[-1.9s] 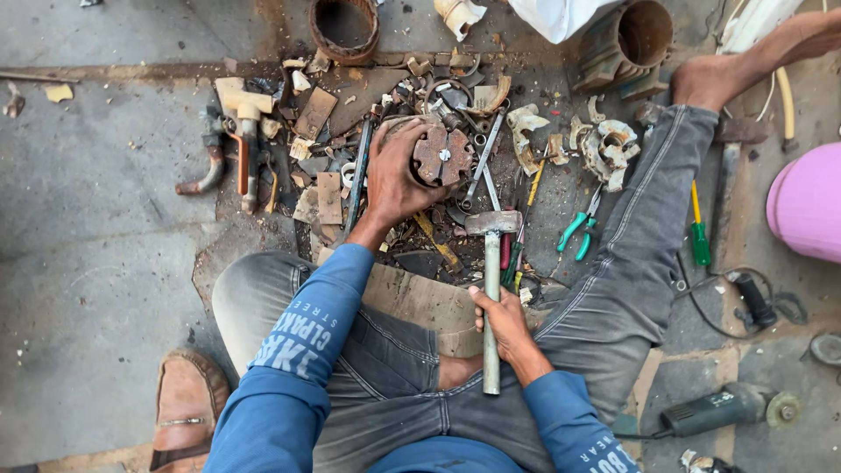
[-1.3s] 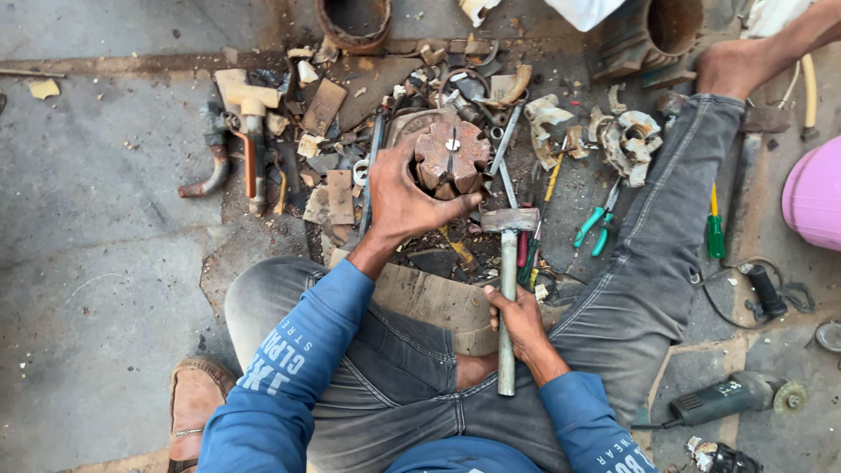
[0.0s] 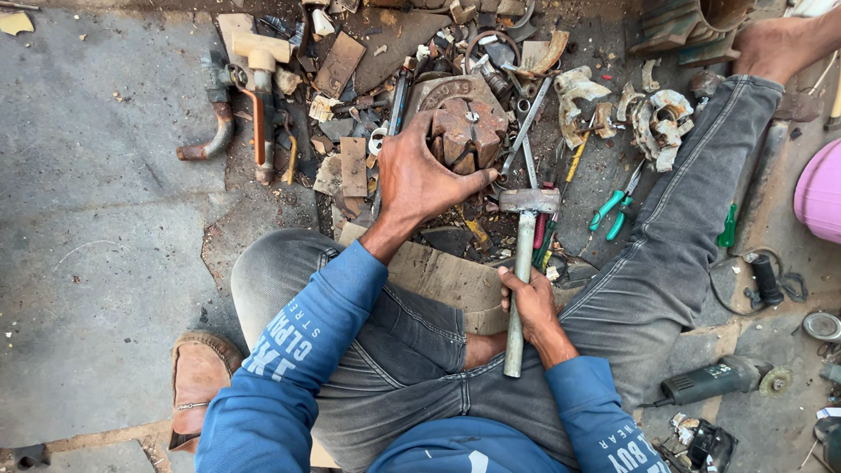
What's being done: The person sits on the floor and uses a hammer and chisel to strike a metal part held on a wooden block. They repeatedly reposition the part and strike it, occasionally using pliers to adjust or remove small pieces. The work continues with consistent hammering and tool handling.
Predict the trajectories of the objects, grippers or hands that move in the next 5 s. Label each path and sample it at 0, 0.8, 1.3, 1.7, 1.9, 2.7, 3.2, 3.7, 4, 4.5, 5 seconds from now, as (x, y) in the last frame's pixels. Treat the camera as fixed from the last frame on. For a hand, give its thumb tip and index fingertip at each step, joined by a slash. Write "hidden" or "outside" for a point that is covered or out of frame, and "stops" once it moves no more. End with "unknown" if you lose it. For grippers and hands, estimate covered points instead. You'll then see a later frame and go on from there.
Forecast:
rusty notched metal rotor: (467, 133) (476, 134) (482, 136) (483, 135) (485, 134) (476, 127) (471, 126) (471, 128) (475, 127) (493, 137) (483, 140)
left hand: (489, 173)/(445, 115) (494, 181)/(451, 106) (494, 182)/(461, 103) (495, 178)/(462, 100) (497, 177)/(466, 97) (501, 168)/(449, 107) (503, 160)/(458, 113) (500, 160)/(458, 116) (504, 164)/(466, 112) (510, 181)/(472, 103) (500, 180)/(485, 107)

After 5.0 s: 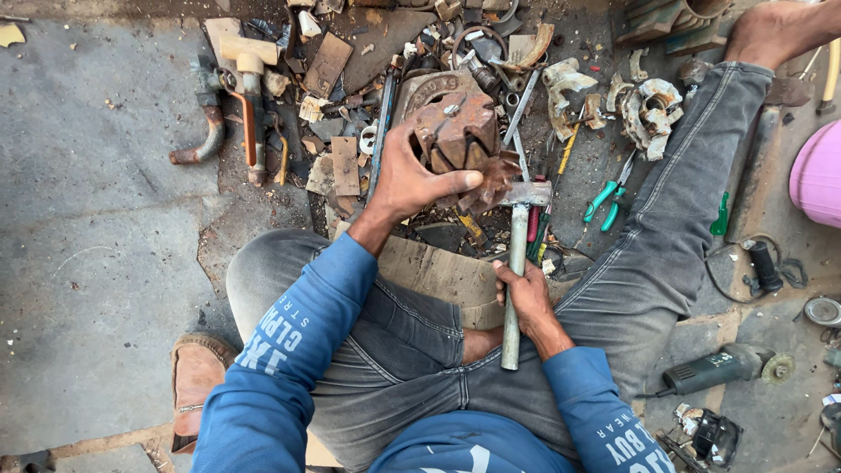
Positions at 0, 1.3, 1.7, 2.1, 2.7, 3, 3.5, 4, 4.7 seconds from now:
rusty notched metal rotor: (460, 141) (475, 178) (488, 181) (490, 181) (487, 183) (486, 185) (481, 181) (461, 147) (464, 115)
left hand: (478, 180)/(461, 108) (475, 227)/(489, 140) (486, 228)/(485, 140) (487, 225)/(485, 141) (484, 219)/(484, 141) (483, 211)/(484, 139) (483, 201)/(473, 135) (482, 171)/(453, 103) (479, 145)/(447, 80)

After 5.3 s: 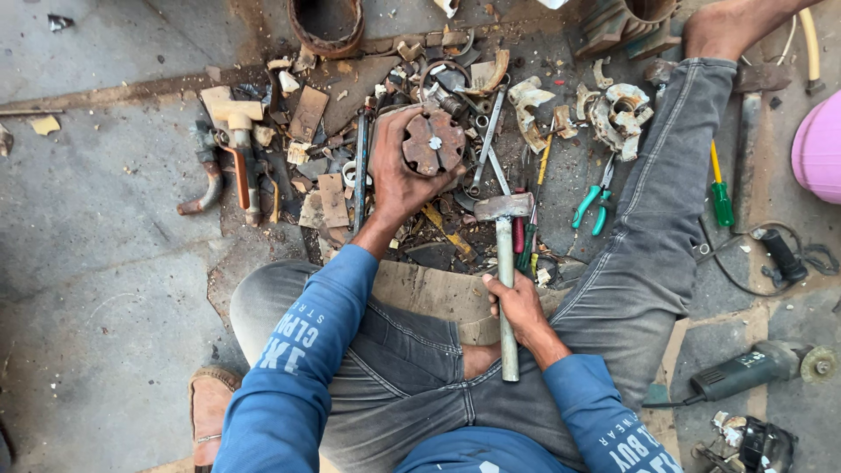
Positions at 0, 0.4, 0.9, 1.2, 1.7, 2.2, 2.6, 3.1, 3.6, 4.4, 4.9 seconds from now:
rusty notched metal rotor: (432, 143) (431, 139) (443, 140) (451, 152) stops
hammer with metal handle: (506, 268) (505, 267) (506, 267) (507, 267) (505, 266) (504, 265) (505, 264) (505, 266) (539, 269) (840, 332) (668, 278)
long steel chisel: (360, 171) (360, 171) (360, 171) (360, 171) (365, 171) (371, 152) (432, 126) (462, 126) (466, 153) (479, 147) (484, 131)
left hand: (462, 169)/(421, 108) (461, 170)/(413, 105) (463, 185)/(419, 103) (418, 172)/(356, 122) (371, 194)/(348, 171) (381, 151)/(360, 116) (428, 127)/(431, 107) (462, 124)/(446, 128) (459, 138)/(456, 140) (461, 127)/(492, 72) (466, 137)/(488, 62)
right hand: (485, 278)/(490, 285) (486, 277)/(491, 284) (485, 276)/(490, 283) (485, 275)/(489, 280) (483, 271)/(489, 278) (481, 269)/(488, 277) (481, 269)/(489, 277) (483, 271)/(489, 276) (515, 276)/(518, 283) outside/(758, 326) (680, 286)/(644, 272)

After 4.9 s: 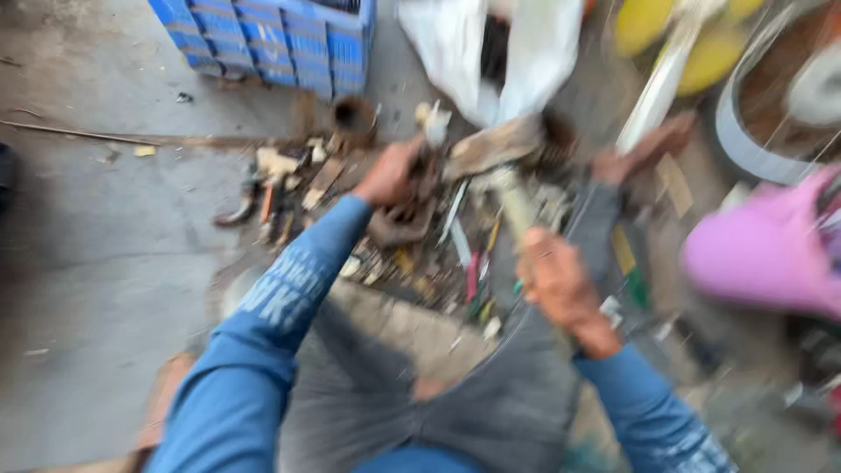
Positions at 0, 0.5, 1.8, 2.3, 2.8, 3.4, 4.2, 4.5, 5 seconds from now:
hammer with metal handle: (523, 226) (521, 280) (435, 343) (435, 343) (435, 343) (435, 343) (435, 343) (436, 341) (424, 356)
long steel chisel: (427, 145) (399, 123) (358, 188) (362, 157) (372, 167) (375, 181) (386, 141) (417, 143) (456, 162)
left hand: (425, 174)/(438, 128) (420, 143)/(416, 134) (384, 180)/(369, 195) (352, 131)/(347, 151) (355, 142)/(348, 161) (342, 157)/(341, 176) (408, 132)/(394, 148) (437, 142)/(425, 161) (472, 163)/(463, 169)
right hand: (535, 239)/(525, 248) (525, 293)/(511, 309) (389, 215)/(419, 171) (392, 211)/(421, 176) (434, 188)/(425, 189) (427, 204)/(427, 203) (451, 264)/(447, 267) (452, 283)/(449, 286) (433, 335)/(435, 333)

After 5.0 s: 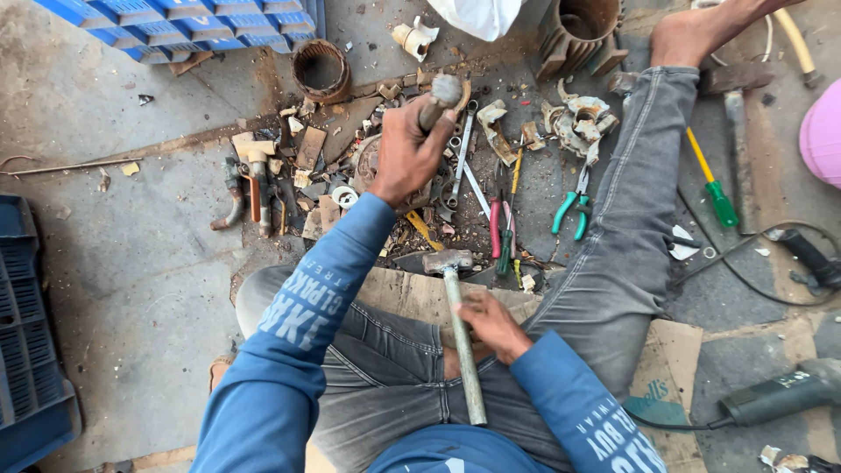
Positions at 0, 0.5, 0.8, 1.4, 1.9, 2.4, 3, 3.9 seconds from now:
hammer with metal handle: (459, 321) (518, 276) (620, 183) outside (821, 181) (575, 213) (626, 239) (562, 194)
left hand: (450, 113)/(442, 122) (438, 123)/(441, 112) (435, 127)/(428, 140) (435, 124)/(429, 125) (427, 125)/(418, 126) (425, 127)/(424, 115) (431, 133)/(408, 143) (443, 141)/(428, 144)
right hand: (458, 306)/(463, 300) (504, 284)/(504, 284) (637, 242)/(595, 206) (674, 39)/(639, 34) (775, 189)/(702, 212) (569, 234)/(553, 253) (640, 276)/(594, 280) (547, 208)/(564, 197)

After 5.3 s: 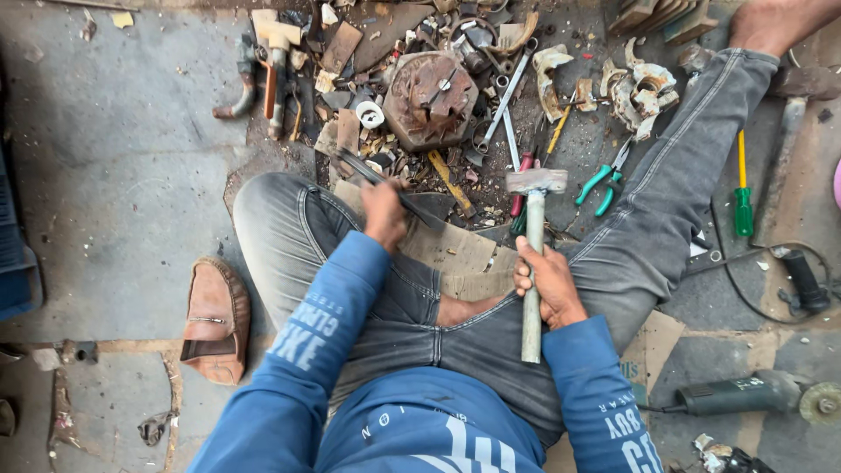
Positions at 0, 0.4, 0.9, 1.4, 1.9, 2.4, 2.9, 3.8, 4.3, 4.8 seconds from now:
rusty notched metal rotor: (438, 92) (438, 92) (437, 92) (429, 83) (416, 88) (421, 92) (449, 102) (463, 94) stops
hammer with metal handle: (535, 246) (531, 245) (508, 244) (499, 230) (489, 225) (489, 227) (489, 226) (490, 230) (479, 210) (479, 210)
long steel chisel: (392, 194) (418, 207) stops
left hand: (397, 181)/(383, 173) (430, 179)/(388, 148) (453, 132)/(414, 59) (451, 106)/(413, 50) (371, 72)/(416, 61) (395, 98)/(427, 56) (451, 137)/(424, 52) (454, 129)/(442, 59) (465, 127)/(446, 66) (462, 121)/(446, 71)
right hand: (521, 240)/(521, 253) (510, 241)/(514, 249) (489, 246)/(495, 256) (483, 244)/(489, 257) (480, 240)/(487, 251) (480, 240)/(488, 251) (480, 240)/(487, 251) (477, 244)/(484, 255) (403, 244)/(386, 232) (396, 252)/(385, 223)

